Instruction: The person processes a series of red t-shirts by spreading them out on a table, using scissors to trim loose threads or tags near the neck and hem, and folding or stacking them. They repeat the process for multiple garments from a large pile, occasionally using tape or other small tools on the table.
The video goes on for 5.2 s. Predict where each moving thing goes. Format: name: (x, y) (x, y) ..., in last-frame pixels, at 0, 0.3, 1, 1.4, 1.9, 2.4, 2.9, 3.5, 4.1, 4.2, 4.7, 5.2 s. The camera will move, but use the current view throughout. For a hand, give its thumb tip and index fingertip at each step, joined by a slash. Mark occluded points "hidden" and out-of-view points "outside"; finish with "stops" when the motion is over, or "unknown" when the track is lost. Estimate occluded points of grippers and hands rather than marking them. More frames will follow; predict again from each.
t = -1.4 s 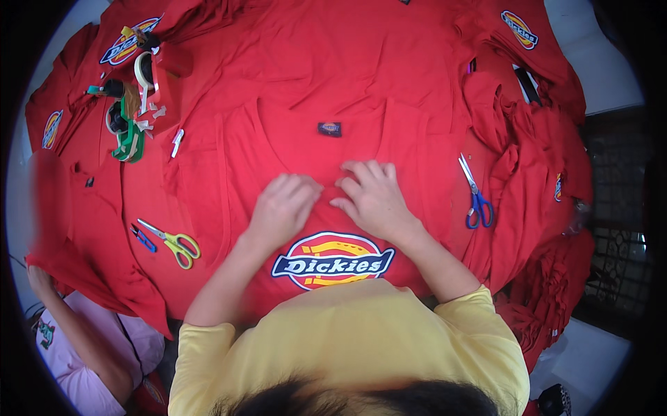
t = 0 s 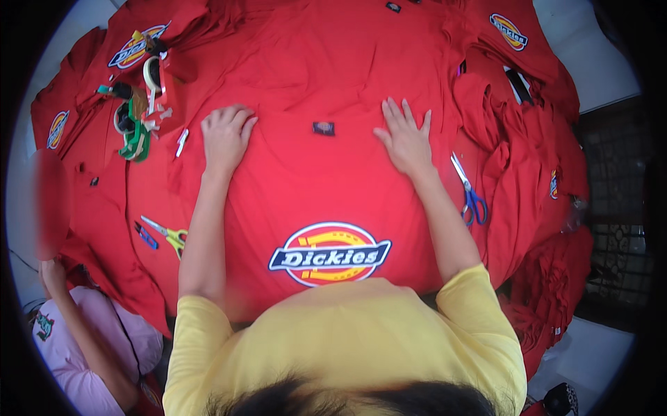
red Dickies logo shirt: (325, 208) (325, 208) (326, 237) (298, 241) hidden (136, 40) (136, 40) (136, 40) (136, 40) hidden hidden hidden
red sleeveless shirt: (328, 62) (328, 62) (328, 62) (328, 62) (328, 62) (328, 62) (328, 62) (328, 62) (328, 62) (328, 62) (329, 165) (332, 168)
left hand: (252, 119)/(247, 110) (197, 172)/(195, 163) (195, 303)/(188, 302) (61, 194)/(66, 180) unknown
right hand: (376, 124)/(388, 94) (439, 156)/(443, 141) (477, 258)/(482, 243) (576, 121)/(567, 98) unknown

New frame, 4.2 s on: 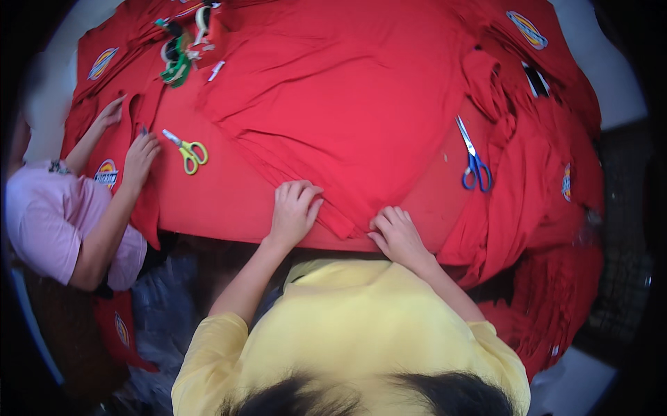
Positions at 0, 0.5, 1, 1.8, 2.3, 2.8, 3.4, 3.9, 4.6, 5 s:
red sleeveless shirt: (339, 109) (340, 112) (340, 112) (342, 90) (340, 98) (341, 103) (342, 101) (339, 98) stops
blue-handled scissors: (472, 157) (471, 150) (466, 159) (403, 219) (390, 227) (388, 225) (383, 214) (371, 202) stops
left hand: (319, 202)/(318, 191) (322, 194)/(311, 206) (351, 201)/(357, 193) (342, 197)/(348, 190) (356, 207)/(361, 192) (366, 216)/(359, 191) (354, 205)/(349, 183) (346, 196)/(339, 170) (338, 187)/(333, 165) (337, 191)/(331, 167)
right hand: (374, 237)/(376, 226) (465, 168)/(471, 154) (469, 175)/(464, 163) (409, 252)/(416, 212) (403, 253)/(405, 219) (405, 249)/(402, 217) (399, 240)/(394, 208) (390, 227)/(382, 193) (382, 233)/(381, 194) (387, 234)/(382, 199)

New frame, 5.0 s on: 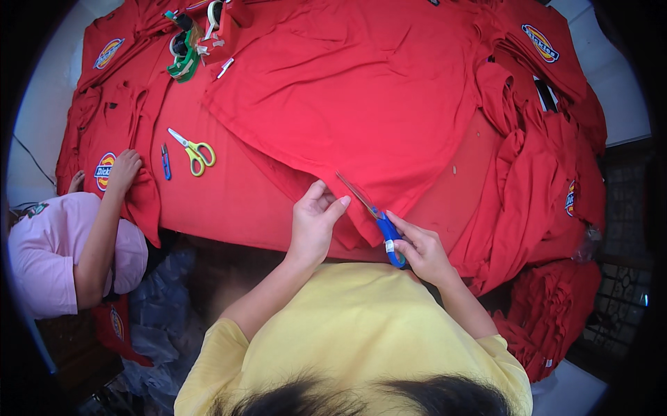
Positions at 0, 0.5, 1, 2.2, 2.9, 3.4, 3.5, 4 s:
red sleeveless shirt: (349, 99) (346, 100) (343, 100) (340, 81) (337, 80) stops
blue-handled scissors: (377, 215) (369, 212) (359, 199) (312, 160) (302, 150) (304, 147) (300, 147) (294, 136)
left hand: (347, 200)/(341, 175) (329, 188)/(324, 166) (335, 190)/(329, 166) (293, 151)/(287, 127) (281, 142)/(280, 125) (285, 144)/(280, 122) (284, 144)/(278, 121) (280, 138)/(273, 114)
right hand: (393, 245)/(391, 210) (386, 241)/(384, 204) (379, 229)/(375, 195) (342, 198)/(337, 162) (335, 195)/(330, 153) (337, 189)/(331, 155) (333, 188)/(327, 152) (327, 181)/(323, 142)

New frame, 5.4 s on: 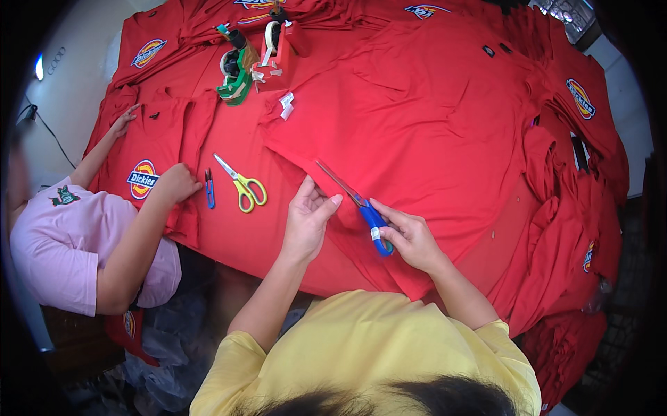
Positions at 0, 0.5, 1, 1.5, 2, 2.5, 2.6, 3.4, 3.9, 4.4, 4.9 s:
red sleeveless shirt: (406, 146) (406, 145) (404, 155) (406, 155) (414, 151) (463, 166) (464, 191) (405, 254) (402, 235) outside (376, 233)
blue-handled scissors: (363, 206) (361, 205) (387, 197) (395, 213) (515, 241) stops
left hand: (335, 192)/(329, 166) (330, 191)/(327, 165) (350, 215)/(351, 205) (303, 178)/(313, 172) (320, 152)/(338, 151) (360, 217)/(385, 194) (324, 288)/(365, 238) (297, 328)/(281, 321) (369, 116)/(358, 111) (134, 290)/(117, 243) (320, 135)/(312, 112)
right hand: (381, 232)/(374, 201) (378, 232)/(370, 201) (385, 225)/(393, 193) (399, 243)/(403, 211) (512, 254)/(520, 243) (393, 225)/(381, 211) (445, 186)/(434, 163) (382, 369)/(383, 360) (495, 184)/(511, 176) (576, 372)/(585, 366) (485, 180)/(490, 166)

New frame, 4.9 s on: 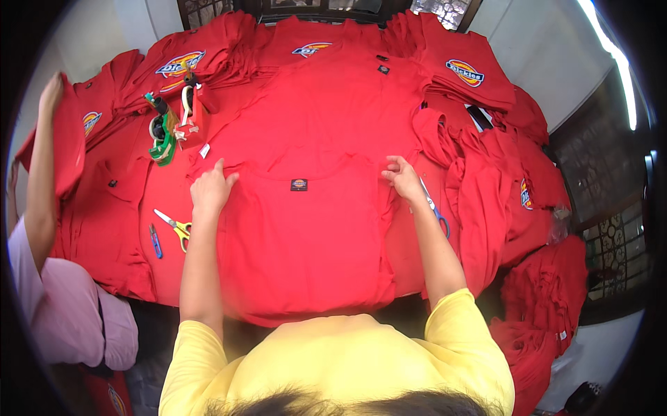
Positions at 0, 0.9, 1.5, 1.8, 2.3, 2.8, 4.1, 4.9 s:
red sleeveless shirt: (302, 244) (334, 226) (334, 221) (336, 214) (313, 234) (297, 235) (308, 243) (322, 252)
left hand: (233, 173)/(223, 156) (342, 164)/(344, 161) (342, 156)/(345, 146) (343, 141)/(341, 137) (269, 174)/(259, 163) (216, 158)/(223, 162) (239, 279)/(239, 274) (338, 173)/(342, 167)
right hand: (385, 169)/(386, 157) (352, 150)/(350, 153) (359, 171)/(368, 161) (382, 149)/(383, 151) (361, 160)/(359, 153) (343, 166)/(343, 155) (379, 219)/(382, 217) (345, 326)/(349, 319)

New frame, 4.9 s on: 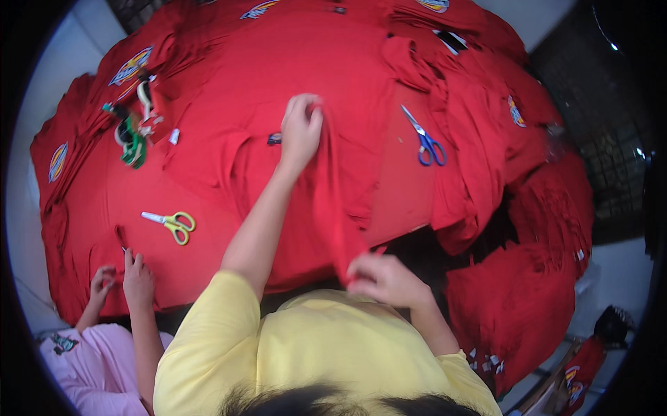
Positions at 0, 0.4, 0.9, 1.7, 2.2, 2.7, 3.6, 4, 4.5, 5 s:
red sleeveless shirt: (318, 203) (276, 227) (228, 323) (285, 274) (277, 201) stops
small piece of tape: hidden hidden hidden hidden hidden hidden (159, 124) (174, 119) (211, 144) (213, 146)
left hand: (315, 115)/(318, 108) (234, 261)/(239, 253) (135, 402)/(129, 397) (102, 236)/(105, 220) (205, 165)/(196, 155) (212, 167)/(207, 155) (216, 165)/(206, 156) (215, 163)/(210, 154) (210, 165)/(203, 154) (207, 164)/(201, 155)
right hand: (360, 278)/(363, 269) (246, 139)/(220, 140) (342, 161)/(315, 132) (461, 114)/(454, 114) (331, 104)/(336, 92) (164, 114)/(167, 114) (158, 123)/(165, 111) (174, 119)/(177, 110) (214, 147)/(213, 137) (207, 118)/(207, 111)

